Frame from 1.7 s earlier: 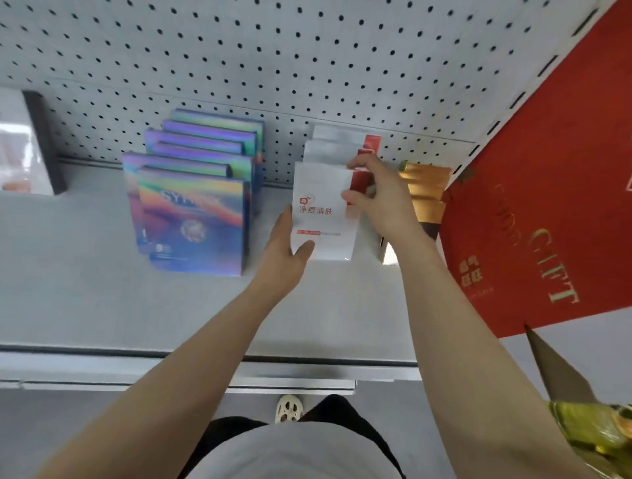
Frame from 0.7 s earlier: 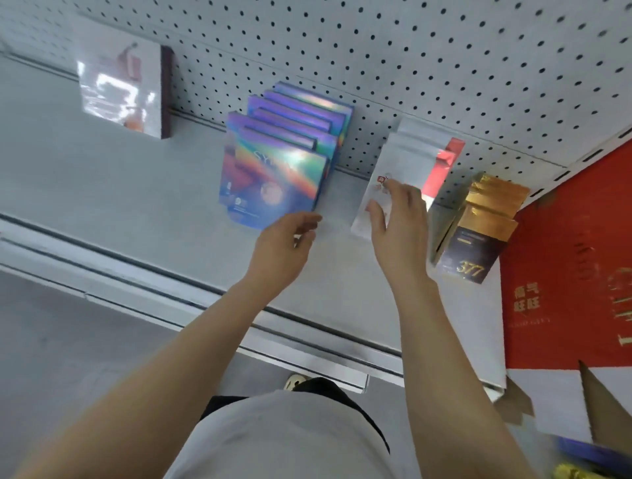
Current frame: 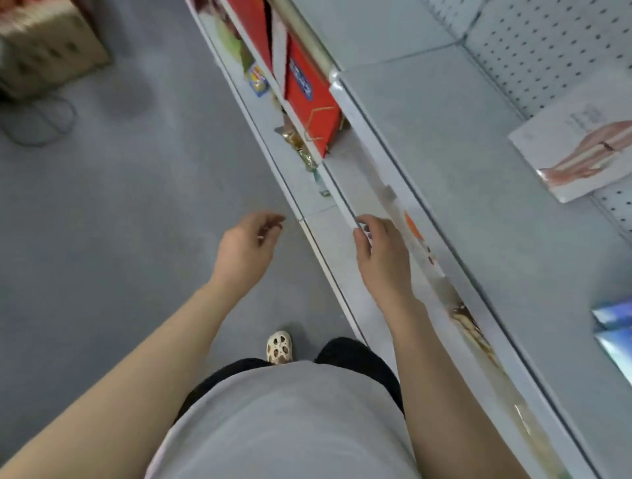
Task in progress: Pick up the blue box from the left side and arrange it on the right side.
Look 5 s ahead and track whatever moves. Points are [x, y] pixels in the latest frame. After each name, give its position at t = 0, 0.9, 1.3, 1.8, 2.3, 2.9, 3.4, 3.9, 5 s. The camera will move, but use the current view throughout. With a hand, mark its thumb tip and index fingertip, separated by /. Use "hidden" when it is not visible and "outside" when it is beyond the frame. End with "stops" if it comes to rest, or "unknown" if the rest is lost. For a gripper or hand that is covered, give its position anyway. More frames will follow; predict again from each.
blue holographic SYRINX box: hidden outside outside outside outside outside outside outside [299, 220]
blue holographic SYRINX box: hidden outside outside outside outside outside outside outside [361, 130]
left hand: [273, 228]/[282, 219] [163, 6]/[168, 0] outside outside outside outside outside outside [391, 107]/[386, 119]
right hand: [359, 230]/[358, 220] outside outside outside outside outside outside outside [300, 239]/[298, 244]

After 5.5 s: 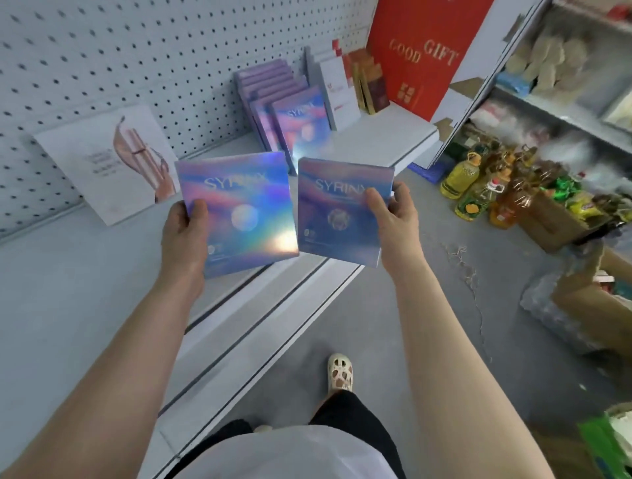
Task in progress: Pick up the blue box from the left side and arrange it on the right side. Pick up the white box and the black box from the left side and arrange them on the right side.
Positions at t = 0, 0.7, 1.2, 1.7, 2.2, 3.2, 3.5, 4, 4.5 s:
blue holographic SYRINX box: [343, 210] [304, 142] [301, 143] [294, 131] stops
blue holographic SYRINX box: [240, 212] [264, 174] [272, 165] [323, 147] [319, 143] [313, 149] stops
left hand: [201, 197]/[210, 203] [236, 173]/[241, 182] [248, 161]/[249, 166] [310, 158]/[290, 146] [328, 192]/[306, 154] [270, 312]/[254, 307] outside outside unknown
right hand: [368, 188]/[372, 187] [318, 119]/[312, 97] [312, 118]/[303, 95] [328, 119]/[325, 109] [328, 139]/[312, 107] [273, 245]/[257, 245] [189, 405]/[169, 406] outside unknown

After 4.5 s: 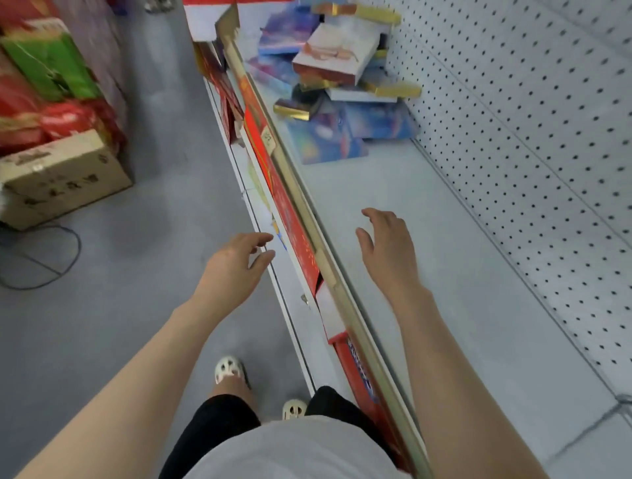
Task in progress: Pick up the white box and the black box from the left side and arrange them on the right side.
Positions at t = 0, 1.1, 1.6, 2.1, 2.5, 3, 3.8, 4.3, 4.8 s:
white box with rose-gold serum picture: [338, 49] [323, 16] [336, 27] [340, 35] [340, 43] [316, 159] outside outside outside
black and gold 377 box: [375, 14] [375, 14] [367, 36] [337, 48] [338, 63] [333, 129] outside outside outside
left hand: [269, 251]/[270, 237] [300, 37]/[308, 19] [346, 47]/[363, 34] [323, 50]/[334, 37] [327, 52]/[339, 50] [336, 106]/[331, 111] [478, 453]/[473, 461] outside outside
right hand: [364, 230]/[367, 215] [350, 49]/[365, 57] [376, 76]/[385, 84] [362, 83]/[385, 92] [364, 87]/[377, 100] [336, 208]/[349, 230] outside outside outside

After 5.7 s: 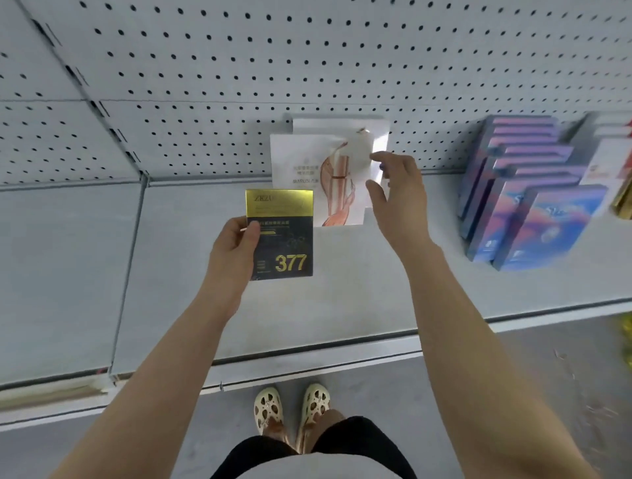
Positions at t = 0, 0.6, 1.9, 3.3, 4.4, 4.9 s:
black and gold 377 box: [280, 234] [522, 299] outside hidden hidden hidden
left hand: [252, 223]/[261, 223] [500, 279]/[501, 277] outside outside outside outside
right hand: [375, 185]/[375, 157] [559, 282]/[554, 262] outside [489, 419]/[465, 409] outside outside

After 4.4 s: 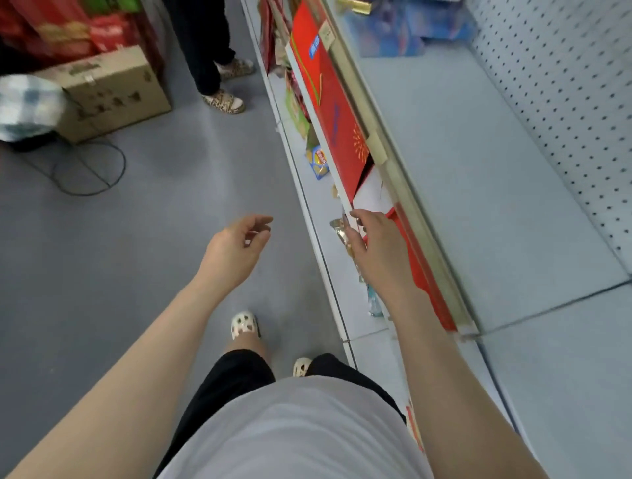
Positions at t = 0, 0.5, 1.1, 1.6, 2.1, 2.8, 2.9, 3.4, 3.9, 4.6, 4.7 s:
black and gold 377 box: hidden outside outside outside [447, 2] [451, 15] [442, 11] [394, 95] [331, 336] outside outside
white box with red corner stripe: hidden outside outside outside [431, 2] outside [420, 1] [407, 71] [392, 254] outside outside
left hand: [264, 234]/[272, 220] [285, 51]/[293, 42] outside [396, 4]/outside [418, 20]/[421, 23] outside outside [413, 54]/[413, 59] [408, 235]/[407, 245] outside outside
right hand: [351, 228]/[353, 215] [389, 76]/[401, 60] outside [442, 29]/[447, 8] [449, 48]/[473, 50] [456, 57]/[470, 69] [451, 56]/[460, 68] [391, 135]/[396, 157] [316, 370]/[322, 388] outside outside

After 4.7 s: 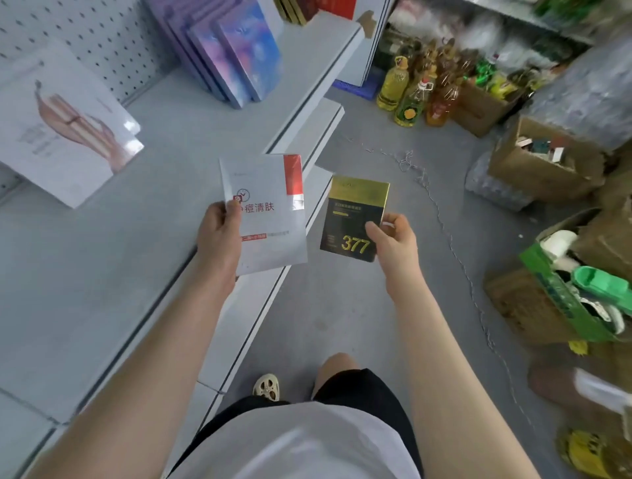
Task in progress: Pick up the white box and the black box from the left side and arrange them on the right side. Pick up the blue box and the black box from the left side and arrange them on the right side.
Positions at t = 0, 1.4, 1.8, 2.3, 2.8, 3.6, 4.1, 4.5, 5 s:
black and gold 377 box: [354, 218] outside outside outside outside outside hidden hidden hidden
white box with red corner stripe: [265, 213] [300, 4] [299, 11] outside outside outside hidden hidden hidden
left hand: [233, 198]/[242, 207] [282, 8]/[285, 15] [284, 16]/[284, 26] [285, 7]/[274, 5] [278, 18]/[258, 15] [303, 81]/[295, 70] [368, 299]/[354, 297] outside outside
right hand: [370, 225]/[376, 220] outside outside outside outside [294, 49]/[285, 49] [312, 237]/[303, 249] [256, 422]/[246, 435] outside

